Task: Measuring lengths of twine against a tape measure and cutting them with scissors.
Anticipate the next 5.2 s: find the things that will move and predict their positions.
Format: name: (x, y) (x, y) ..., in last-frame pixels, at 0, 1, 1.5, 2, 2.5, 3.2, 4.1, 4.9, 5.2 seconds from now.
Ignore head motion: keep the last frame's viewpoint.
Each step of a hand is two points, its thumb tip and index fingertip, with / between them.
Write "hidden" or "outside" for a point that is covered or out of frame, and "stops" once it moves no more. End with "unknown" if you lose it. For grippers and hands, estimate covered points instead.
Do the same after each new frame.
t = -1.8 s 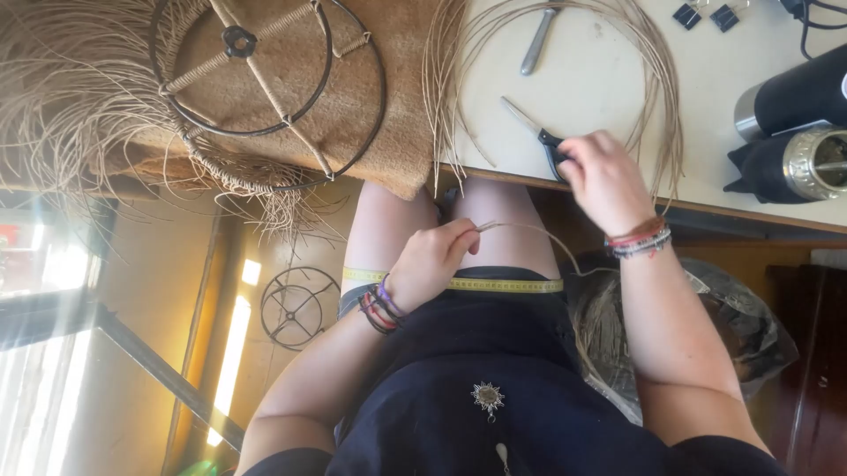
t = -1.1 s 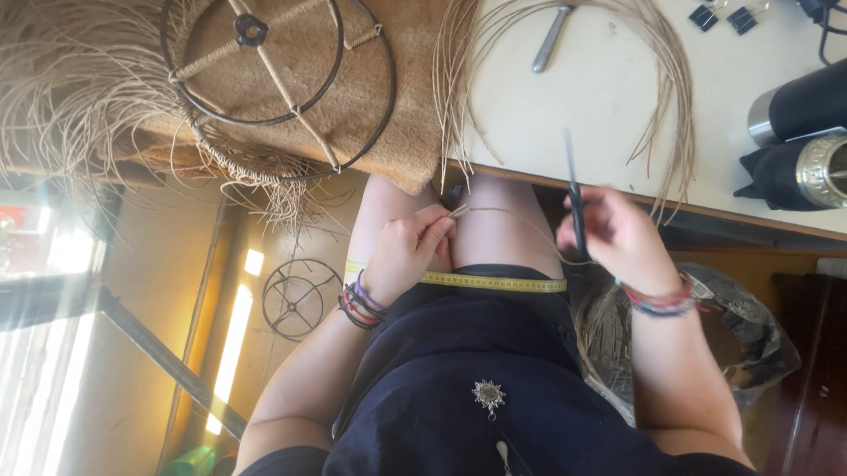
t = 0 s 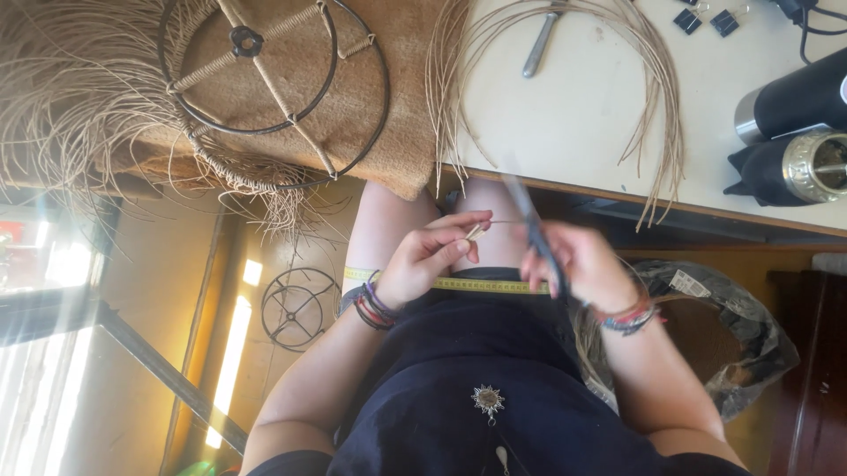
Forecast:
black-handled scissors: (536, 234) (562, 138) (562, 138) (562, 138) (562, 138) (562, 138) (562, 138) (562, 170) (530, 275)
bunch of cut twine strands: (466, 239) (446, 199) (466, 210) (432, 233) (482, 271) (456, 249) (475, 270) (444, 221) (441, 220)
long single twine strand: (510, 222) (475, 227) hidden hidden hidden hidden hidden (536, 227) (530, 221)
left hand: (466, 244)/(476, 261) (445, 202)/(468, 202) (468, 212)/(489, 214) (286, 173)/(309, 172) (435, 263)/(441, 206) (365, 262)/(369, 262) (502, 289)/(492, 259) (447, 228)/(442, 242) (443, 225)/(443, 237)
right hand: (528, 264)/(525, 243) (484, 239)/(473, 241) (477, 235)/(463, 236) (520, 263)/(517, 277) (526, 273)/(501, 260) (569, 259)/(546, 241) (513, 263)/(488, 248) (577, 206)/(583, 172) (541, 309)/(525, 288)

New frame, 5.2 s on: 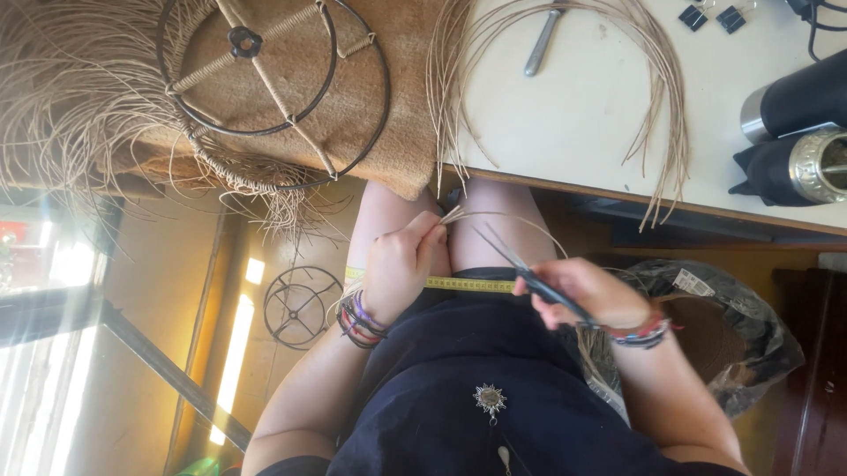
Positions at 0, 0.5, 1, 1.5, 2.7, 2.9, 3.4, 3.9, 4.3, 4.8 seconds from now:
black-handled scissors: (529, 278) (506, 260) (505, 259) (573, 136) (562, 136) stops
bunch of cut twine strands: (439, 222) (462, 248) (471, 258) (471, 251) (465, 205) (453, 229) (427, 266) (471, 281) (468, 246) (480, 277)
long single twine strand: (529, 223) (558, 246) (562, 243) (565, 240) hidden hidden hidden hidden hidden hidden
left hand: (442, 227)/(442, 240) (466, 252)/(463, 265) (472, 259)/(481, 287) (465, 255)/(471, 279) (463, 214)/(486, 228) (405, 194)/(434, 204) (212, 231)/(230, 227) (505, 295)/(496, 252) (364, 260)/(365, 253) (495, 302)/(481, 231)
right hand: (541, 312)/(524, 290) (496, 296)/(490, 267) (523, 286)/(502, 290) (585, 167)/(589, 143) (472, 240)/(457, 244) (475, 250)/(476, 279) (567, 280)/(542, 265) (512, 284)/(500, 281) (587, 261)/(592, 259) (528, 273)/(509, 261)

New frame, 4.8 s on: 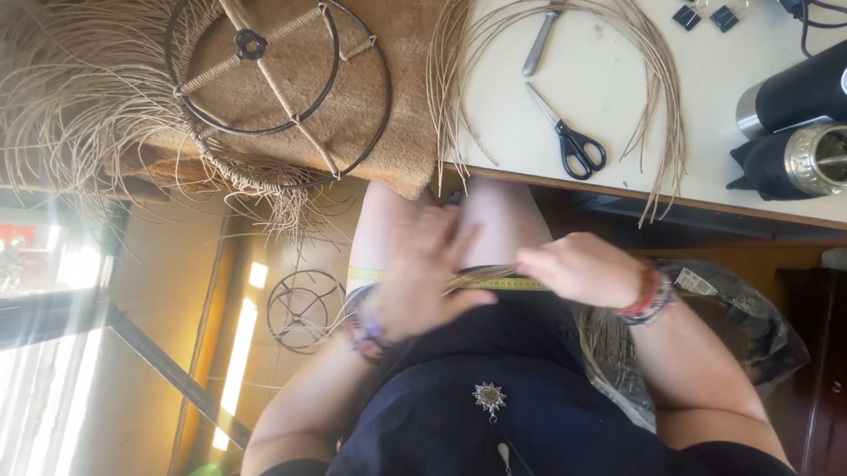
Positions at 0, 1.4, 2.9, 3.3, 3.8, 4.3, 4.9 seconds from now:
black-handled scissors: (564, 131) (518, 260) (507, 259) (570, 147) (550, 134) stops
bunch of cut twine strands: (483, 275) (445, 226) (475, 257) (477, 248) (466, 235) (449, 195) (456, 200)
long single twine strand: hidden (518, 222) (526, 241) (549, 245) (527, 227) (469, 238) hidden
left hand: (498, 297)/(483, 228) (443, 231)/(445, 253) (468, 266)/(475, 289) (474, 255)/(490, 261) (463, 245)/(470, 274) (445, 201)/(472, 204) (454, 200)/(478, 214)
right hand: (531, 270)/(511, 258) (523, 306)/(516, 275) (518, 294)/(512, 287) (570, 178)/(591, 153) (533, 183)/(515, 172) (470, 247)/(480, 270) (464, 245)/(472, 244)

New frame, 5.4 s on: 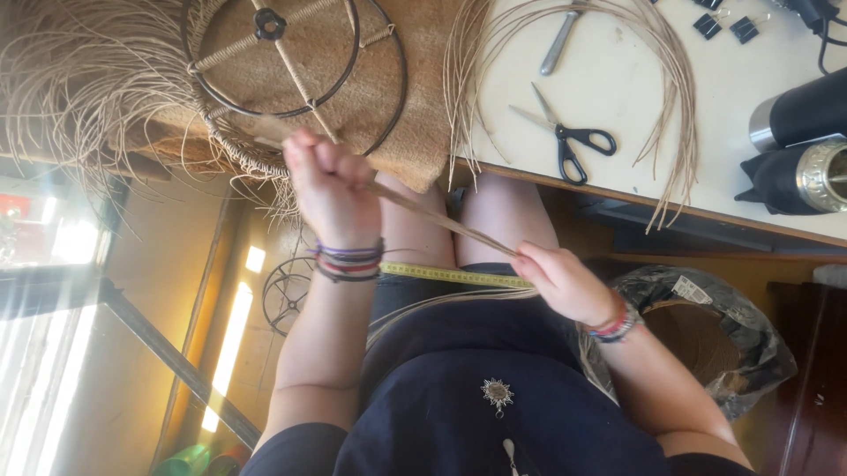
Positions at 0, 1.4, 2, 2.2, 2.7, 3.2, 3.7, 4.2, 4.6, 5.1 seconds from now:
black-handled scissors: (564, 134) (564, 134) (569, 133) (570, 134) (566, 270) (519, 246) (523, 248) (537, 247) (601, 142) (595, 151)
bunch of cut twine strands: (430, 216) (467, 241) (493, 230) (478, 219) (460, 211) (486, 231) (491, 237) (490, 236) (497, 244) (513, 225)
long single twine strand: hidden hidden (526, 230) (515, 219) (513, 212) (565, 231) (573, 233) (577, 237) (580, 240) (606, 288)
left hand: (281, 139)/(308, 142) (341, 256)/(334, 252) (494, 240)/(490, 247) (479, 231)/(480, 236) (466, 219)/(470, 225) (487, 240)/(489, 248) (491, 247)/(491, 259) (487, 245)/(487, 270) (492, 251)/(492, 277) (517, 231)/(526, 258)
right hand: (515, 258)/(514, 268) (601, 251)/(610, 247) (573, 157)/(576, 132) (578, 179)/(589, 127) (567, 300)/(555, 272) (511, 279)/(505, 256) (513, 276)/(508, 257) (527, 273)/(527, 261) (608, 173)/(617, 154) (466, 294)/(472, 295)

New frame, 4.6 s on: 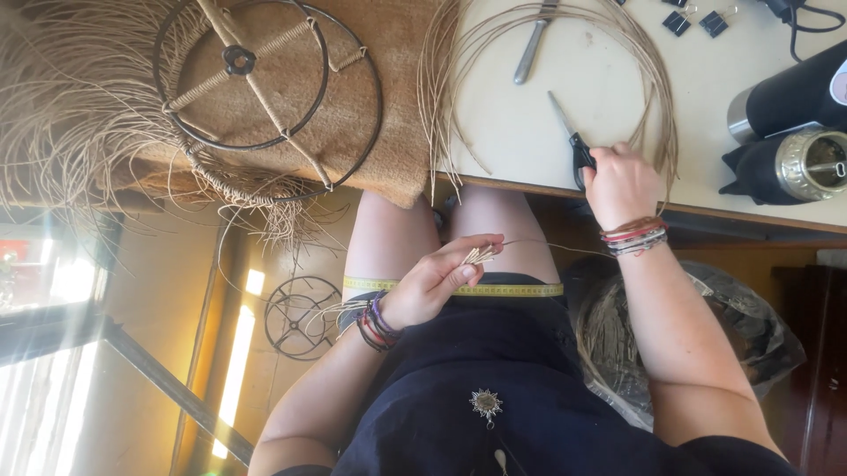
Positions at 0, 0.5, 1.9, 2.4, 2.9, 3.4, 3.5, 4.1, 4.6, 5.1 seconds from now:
bunch of cut twine strands: (475, 257) (492, 235) (496, 7) hidden hidden hidden hidden hidden hidden hidden
yellow tape measure: (479, 290) (479, 290) (479, 290) (479, 290) (428, 299) (460, 316) (464, 319) (455, 324) (433, 310) (432, 297)
long single twine strand: (556, 246) (592, 290) hidden (495, 214) (573, 281) (548, 245) (536, 249) (460, 272) (481, 261) (453, 274)
left hand: (470, 264)/(474, 289) (492, 242)/(504, 268) (480, 167)/(479, 117) (468, 204)/(463, 171) (403, 307)/(392, 297) (412, 324)/(411, 314) (456, 320)/(451, 311) (472, 324)/(468, 311) (428, 294)/(426, 286) (446, 285)/(445, 269)
right hand: (588, 172)/(595, 153) (454, 306)/(461, 306) (608, 165)/(631, 127) (520, 243)/(495, 218) (484, 276)/(480, 274) (563, 261)/(565, 262) (512, 266)/(512, 260) (485, 283)/(473, 286) (496, 275)/(493, 276) (466, 289)/(462, 294)

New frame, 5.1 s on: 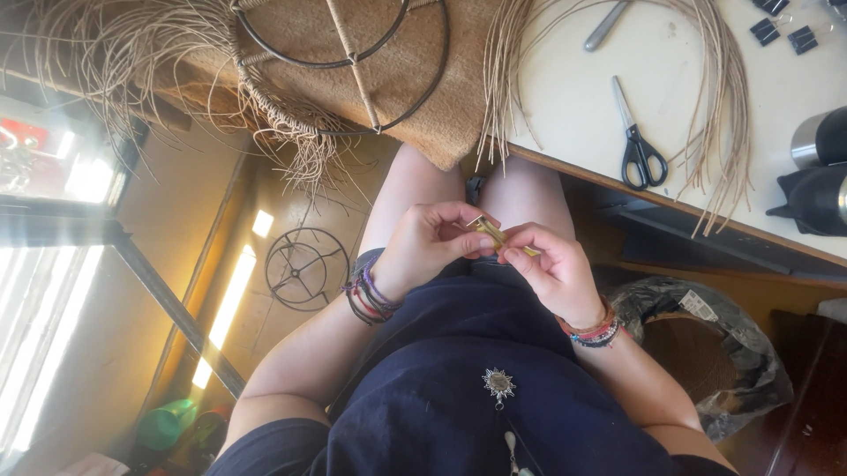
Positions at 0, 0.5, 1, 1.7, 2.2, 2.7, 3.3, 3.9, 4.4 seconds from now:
yellow tape measure: (500, 237) (499, 222) (475, 231) (513, 246) (462, 231) (520, 258) (463, 236) (468, 235) (472, 232)
long single twine strand: (498, 233) (492, 224) (519, 264) (499, 248) (423, 252) (500, 258) (412, 261) stops
left hand: (490, 241)/(490, 226) (443, 190)/(442, 195) (384, 178)/(365, 149) (412, 221)/(404, 228) (542, 269)/(527, 273) (404, 242)/(390, 251) (544, 270)/(534, 271) (540, 268)/(532, 270) (535, 261)/(531, 257)
right hand: (506, 251)/(501, 255) (540, 252)/(527, 240) (565, 274)/(558, 274) (607, 270)/(599, 272) (547, 269)/(544, 267) (616, 280)/(607, 282) (560, 276)/(552, 276) (555, 280)/(550, 277) (555, 268)/(545, 266)

